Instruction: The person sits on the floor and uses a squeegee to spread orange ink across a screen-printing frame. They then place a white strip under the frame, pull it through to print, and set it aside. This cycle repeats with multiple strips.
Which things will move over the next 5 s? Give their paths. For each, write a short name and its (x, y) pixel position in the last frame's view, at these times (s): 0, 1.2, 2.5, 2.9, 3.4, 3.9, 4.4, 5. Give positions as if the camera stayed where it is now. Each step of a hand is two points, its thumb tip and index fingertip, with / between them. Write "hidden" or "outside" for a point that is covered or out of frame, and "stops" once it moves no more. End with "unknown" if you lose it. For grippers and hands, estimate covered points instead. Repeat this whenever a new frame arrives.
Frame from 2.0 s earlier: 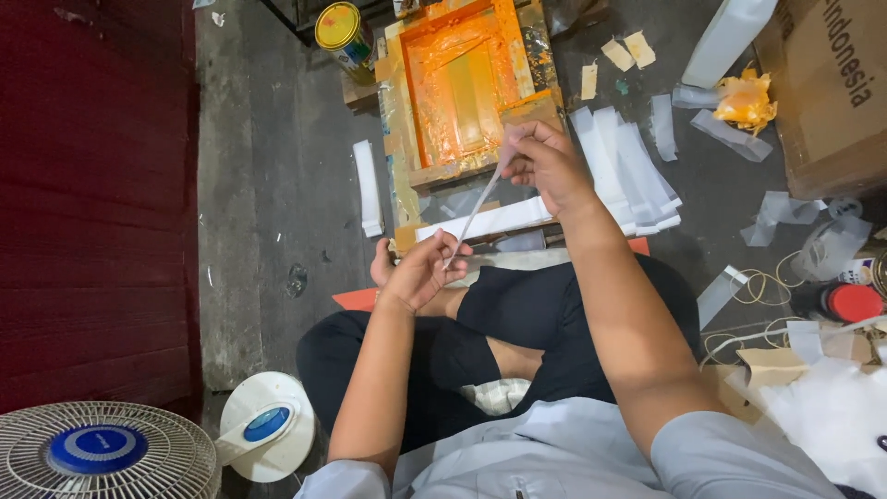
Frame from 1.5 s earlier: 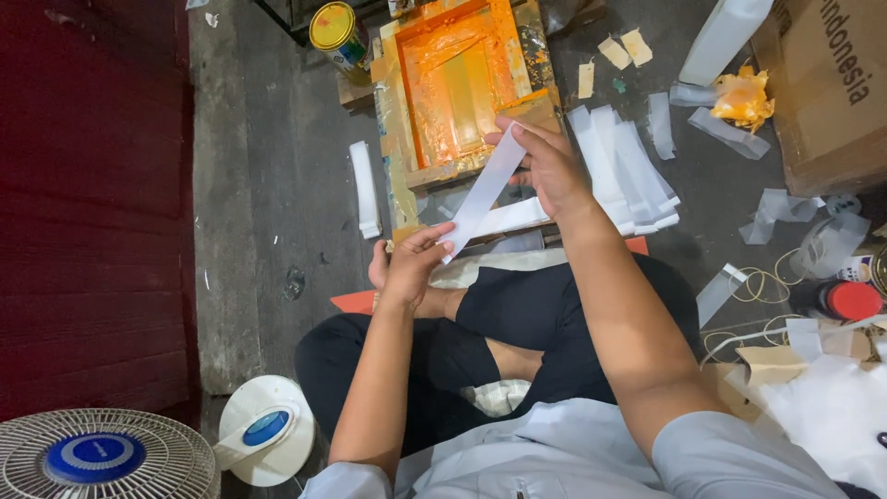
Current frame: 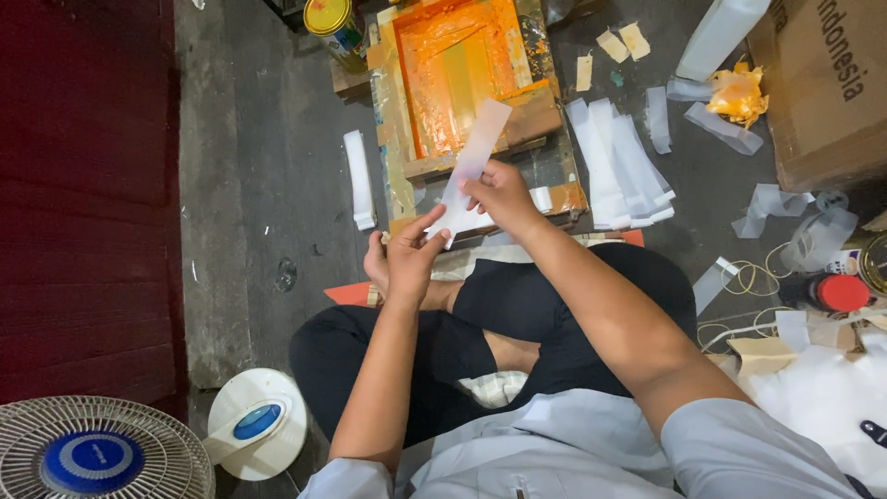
translucent white plastic strip: (470, 169) (445, 204) (432, 225) (436, 215) (439, 167) (458, 134) (461, 136) (460, 166)
wooden screen-printing frame with orange ink: (459, 76) (459, 76) (459, 76) (455, 66) (439, 41) (439, 39) (442, 41) (446, 48)
left hand: (447, 235)/(436, 206) (420, 252)/(415, 227) (407, 265)/(404, 236) (412, 254)/(408, 229) (432, 204)/(425, 182) (467, 163)/(456, 144) (474, 163)/(456, 144) (402, 174)/(383, 158)
right hand: (463, 185)/(461, 179) (508, 158)/(497, 124) (492, 148)/(470, 136) (486, 147)/(466, 139) (475, 92)/(453, 98) (472, 81)/(456, 79) (478, 86)/(457, 81) (478, 113)/(462, 100)

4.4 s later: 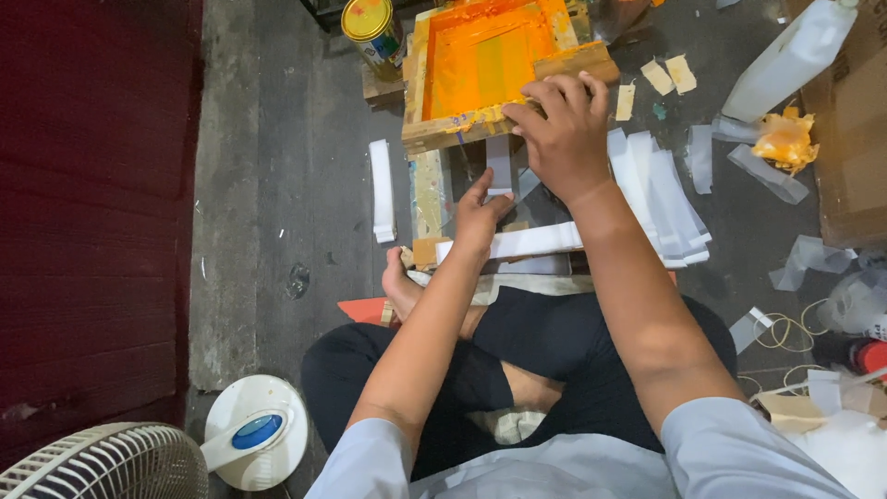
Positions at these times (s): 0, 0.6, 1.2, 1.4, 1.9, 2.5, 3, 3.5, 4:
translucent white plastic strip: (499, 164) (498, 197) stops
wooden screen-printing frame with orange ink: (492, 67) (495, 72) (493, 96) stops
wooden squeegee: (577, 65) (577, 65) (577, 65) (577, 65) (501, 162) (452, 114) (439, 161) (457, 106) (437, 159)
left hand: (510, 193)/(491, 170) (434, 200)/(415, 179) (435, 204)/(423, 178) (441, 209)/(425, 180) (448, 213)/(424, 181) stops
right hand: (529, 119)/(508, 113) (523, 145)/(509, 131) (522, 185)/(505, 156) (523, 187)/(526, 128) (550, 162)/(541, 143) (495, 136)/(475, 105) (498, 171)/(488, 167) (502, 129)/(481, 100) (501, 170)/(493, 169)

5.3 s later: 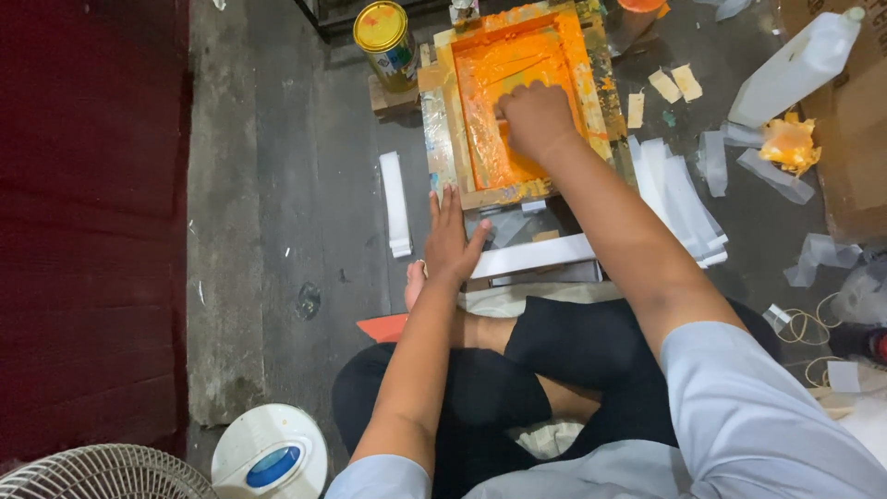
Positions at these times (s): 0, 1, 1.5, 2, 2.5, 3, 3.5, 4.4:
wooden squeegee: (504, 111) (505, 127) (502, 117) (513, 176) (489, 112) (503, 193) (589, 170) (644, 165)
right hand: (511, 131)/(501, 117) (519, 139)/(508, 129) (511, 140)/(504, 119) (525, 179)/(514, 183) (519, 130)/(505, 125) (530, 198)/(512, 181) (609, 177)/(582, 146) (574, 183)/(575, 157)

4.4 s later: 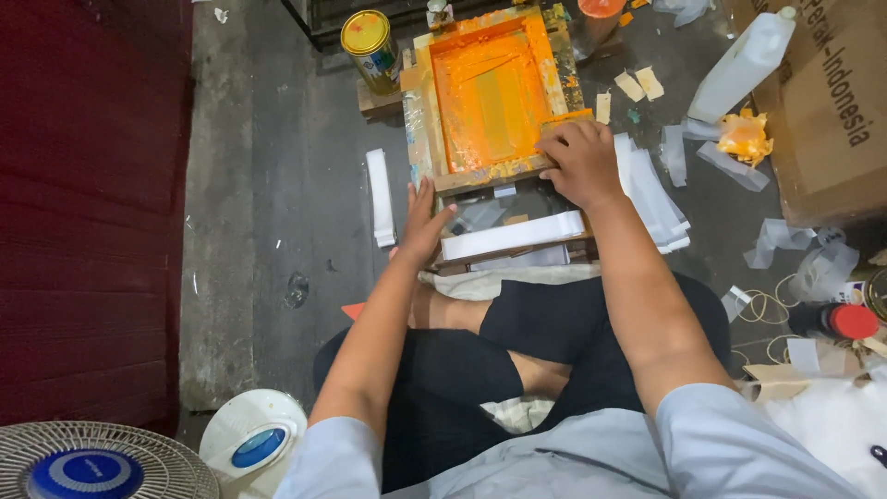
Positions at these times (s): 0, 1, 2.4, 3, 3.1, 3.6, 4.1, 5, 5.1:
translucent white plastic strip: (504, 190) (506, 166) (487, 182) (482, 187) (487, 176) (490, 183) (475, 191) (478, 191) (482, 186)
wooden screen-printing frame with orange ink: (492, 100) (496, 74) (498, 103) stops
left hand: (457, 203)/(432, 182) (494, 212)/(499, 201) (431, 236)/(427, 227) (450, 236)/(441, 226) (450, 238)/(440, 228) (443, 243)/(432, 234) (422, 241)/(412, 230) stops
right hand: (542, 173)/(541, 148) (546, 124)/(547, 96) (524, 197)/(528, 161) (464, 208)/(462, 208) (471, 199)/(471, 202) (507, 164)/(514, 179) (526, 152)/(523, 155) (536, 155)/(532, 148) (540, 153)/(535, 146)

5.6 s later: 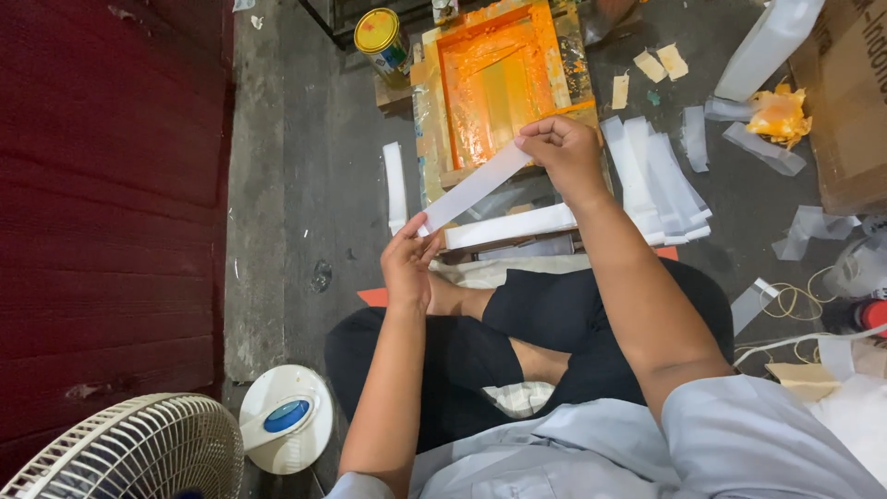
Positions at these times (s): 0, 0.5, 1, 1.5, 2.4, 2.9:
translucent white plastic strip: (474, 187) (475, 184) (479, 175) (488, 165) (483, 176) (454, 209)
left hand: (421, 240)/(423, 218) (426, 228)/(414, 214) (428, 225)/(414, 211) (444, 226)/(430, 212) (438, 231)/(425, 218) (412, 255)/(400, 241)
right hand: (520, 138)/(521, 129) (521, 139)/(524, 118) (472, 169)/(474, 164) (448, 211)/(454, 203) (480, 164)/(489, 169) (496, 160)/(492, 174)

